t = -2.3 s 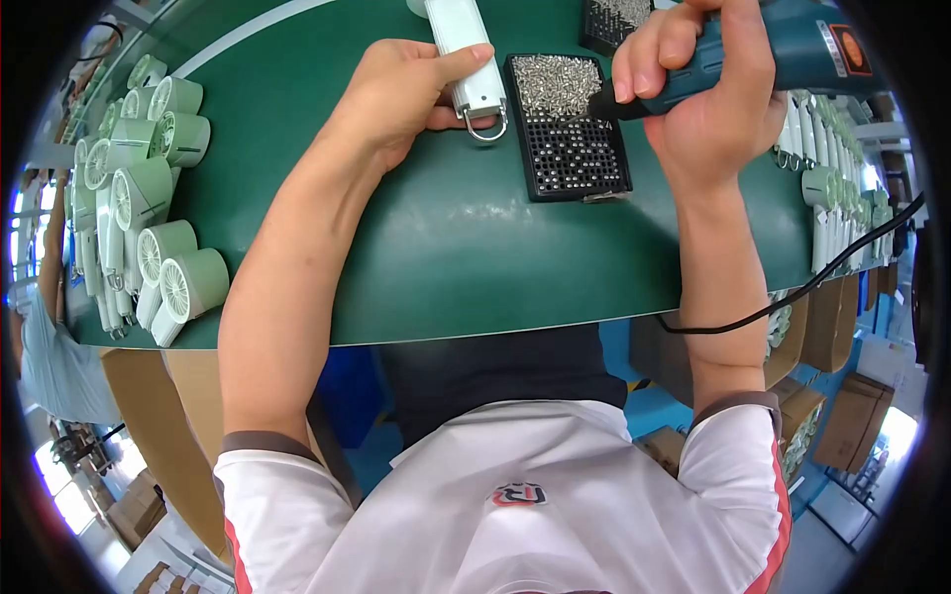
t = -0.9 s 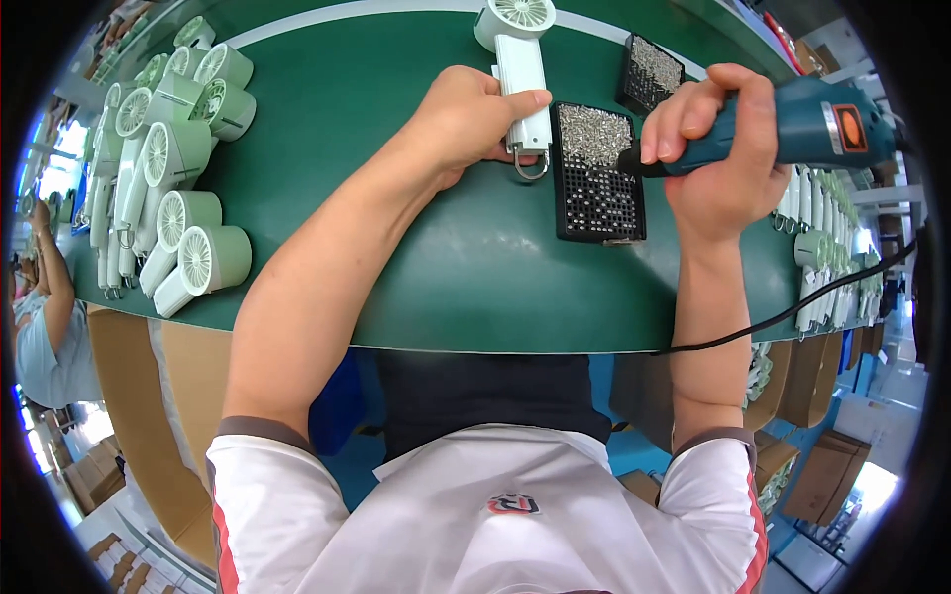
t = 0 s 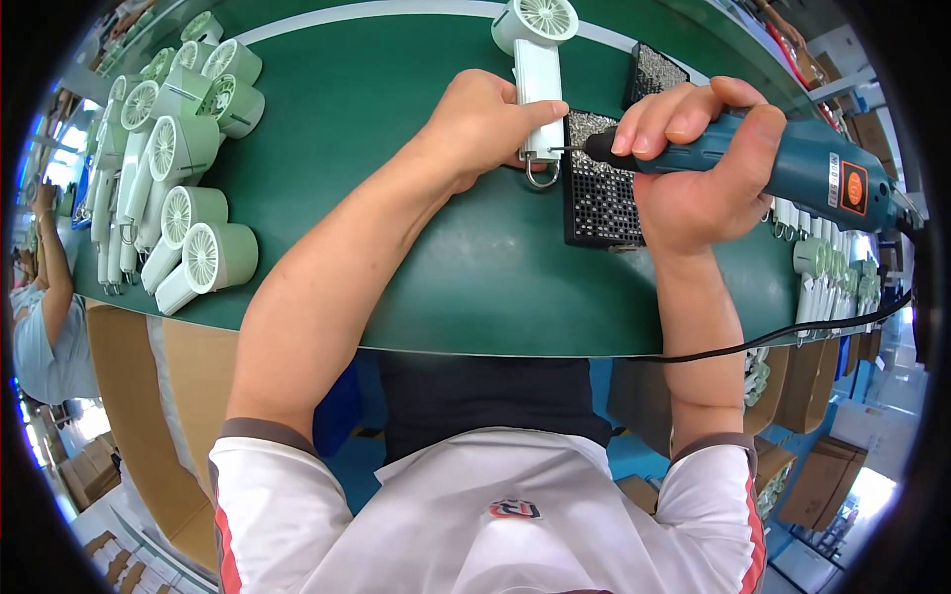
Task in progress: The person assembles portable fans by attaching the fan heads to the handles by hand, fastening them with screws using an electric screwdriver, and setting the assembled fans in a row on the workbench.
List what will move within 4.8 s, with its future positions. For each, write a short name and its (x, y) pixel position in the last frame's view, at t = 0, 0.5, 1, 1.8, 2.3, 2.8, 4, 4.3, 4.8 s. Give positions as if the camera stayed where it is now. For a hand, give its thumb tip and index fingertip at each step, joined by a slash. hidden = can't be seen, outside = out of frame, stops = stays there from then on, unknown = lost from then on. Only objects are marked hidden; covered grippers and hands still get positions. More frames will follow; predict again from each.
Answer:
mint green and white handheld fan: (538, 71) (542, 73) (532, 75) (542, 27) (572, 51) (605, 112) (641, 179) (667, 206) (673, 227)
teal corded electric screwdriver: (750, 160) (705, 114) (807, 141) (697, 215) (774, 183) stops
left hand: (565, 109)/(546, 127) (565, 112)/(545, 129) (552, 117)/(542, 134) (564, 91)/(519, 83) (565, 99)/(518, 62) (591, 155)/(557, 107) (605, 206)/(651, 110) (624, 241)/(671, 143) (635, 259)/(676, 158)
right hand: (777, 123)/(710, 68) (718, 76)/(670, 76) (672, 83)/(656, 89) (701, 214)/(695, 170) (723, 120)/(725, 72) (692, 115)/(680, 53) (651, 322)/(669, 96) (746, 321)/(695, 115) (797, 230)/(674, 164)

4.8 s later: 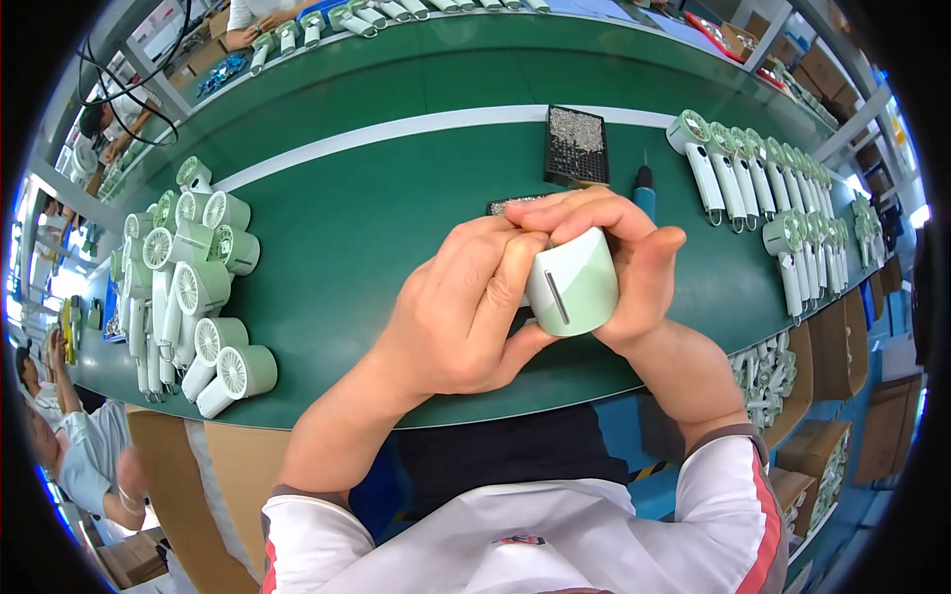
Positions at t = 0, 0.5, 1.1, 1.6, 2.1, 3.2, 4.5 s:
mint green and white handheld fan: (560, 285) (551, 267) (524, 254) (480, 259) (468, 271) (510, 334) (509, 317)
left hand: (553, 317)/(542, 229) (564, 302)/(523, 211) (539, 285)/(506, 199) (416, 191)/(493, 194) (395, 204)/(467, 179) (464, 243)/(530, 256) (487, 335)/(525, 257)
right hand: (678, 240)/(549, 231) (662, 187)/(541, 210) (670, 199)/(519, 162) (512, 276)/(529, 135) (497, 309)/(545, 129) (511, 360)/(527, 275) (498, 346)/(509, 255)

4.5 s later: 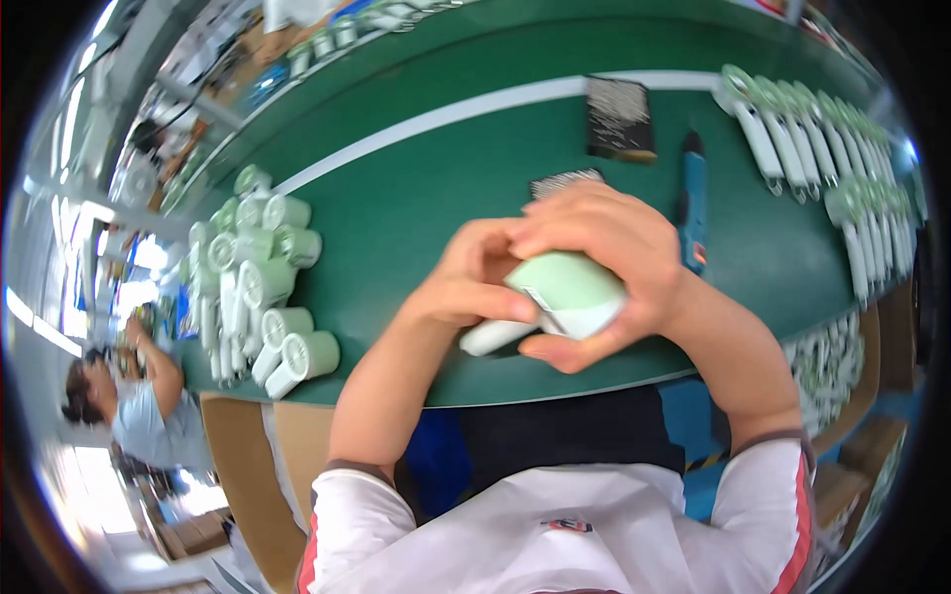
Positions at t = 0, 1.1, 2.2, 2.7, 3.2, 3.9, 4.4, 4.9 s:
mint green and white handheld fan: (547, 304) (540, 300) (514, 307) (536, 305) (554, 307) (551, 305) (535, 314) (532, 313)
left hand: (526, 321)/(569, 242) (567, 287)/(575, 237) (547, 306)/(501, 271) (489, 277)/(516, 231) (513, 290)/(540, 234) (518, 284)/(538, 240) (502, 257)/(519, 258) (506, 254)/(508, 265)
right hand: (534, 333)/(536, 244) (553, 304)/(537, 227) (536, 281)/(516, 226) (553, 277)/(522, 224) (572, 274)/(530, 211) (569, 287)/(532, 213) (571, 288)/(539, 215) (569, 289)/(539, 224)

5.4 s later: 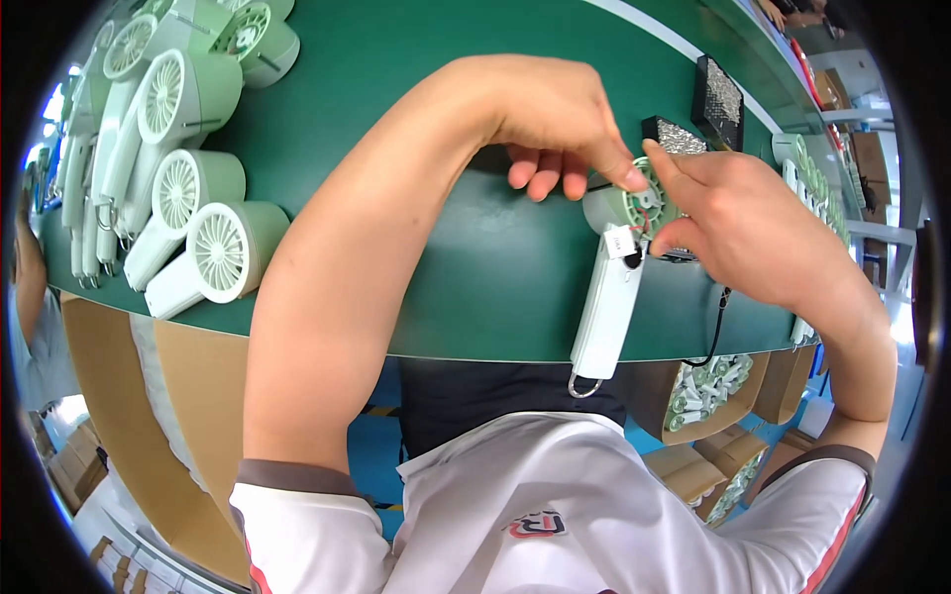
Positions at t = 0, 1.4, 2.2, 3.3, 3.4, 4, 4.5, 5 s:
mint green and white handheld fan: (620, 260) (615, 251) (602, 242) (601, 245) (601, 248) (612, 259) stops
teal corded electric screwdriver: (761, 212) (761, 212) (761, 212) (823, 238) (834, 244) (832, 218) (827, 213) (840, 211)
left hand: (639, 192)/(606, 185) (607, 226)/(669, 139) (594, 218)/(657, 144) (598, 232)/(637, 159) (595, 236)/(630, 158) (594, 241)/(630, 164) (594, 242)/(635, 168) (593, 243)/(635, 171)
right hand: (673, 248)/(655, 157) (665, 238)/(658, 159) (764, 199)/(756, 150) unknown

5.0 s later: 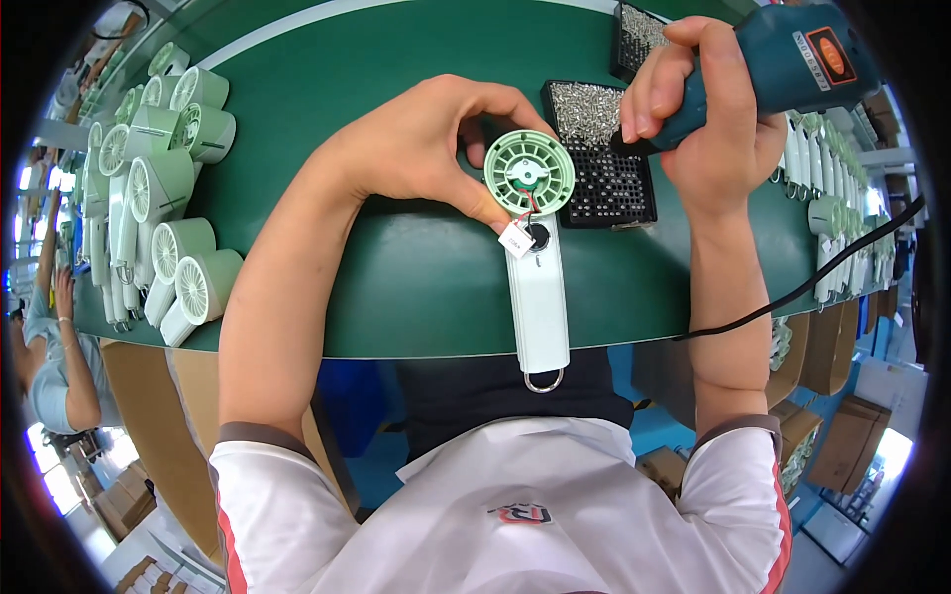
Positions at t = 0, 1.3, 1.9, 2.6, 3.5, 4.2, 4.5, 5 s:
teal corded electric screwdriver: (743, 82) (608, 8) outside hidden (766, 77) (768, 73) (818, 88) (771, 29)
left hand: (499, 230)/(538, 147) (504, 227)/(538, 151) (498, 231)/(516, 186) (504, 233)/(546, 150) stops
right hand: (743, 59)/(690, 33) outside (461, 56)/(463, 65) unknown

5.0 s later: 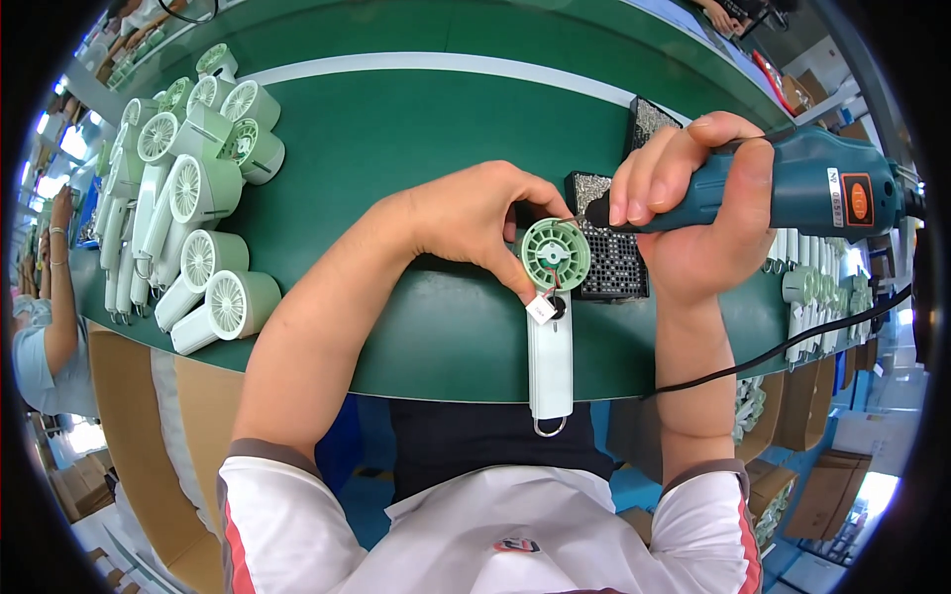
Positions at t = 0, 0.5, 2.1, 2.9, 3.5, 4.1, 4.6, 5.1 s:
teal corded electric screwdriver: (758, 189) (656, 119) (744, 207) (747, 198) (755, 216) (735, 151) (702, 133) (729, 174)
right hand: (772, 150)/(699, 109) (587, 95)/(566, 109) (730, 161)/(692, 163) (752, 171)/(702, 153) (810, 179)/(733, 149) (766, 90)/(678, 79) (707, 81)/(626, 97) (682, 149)/(645, 158)

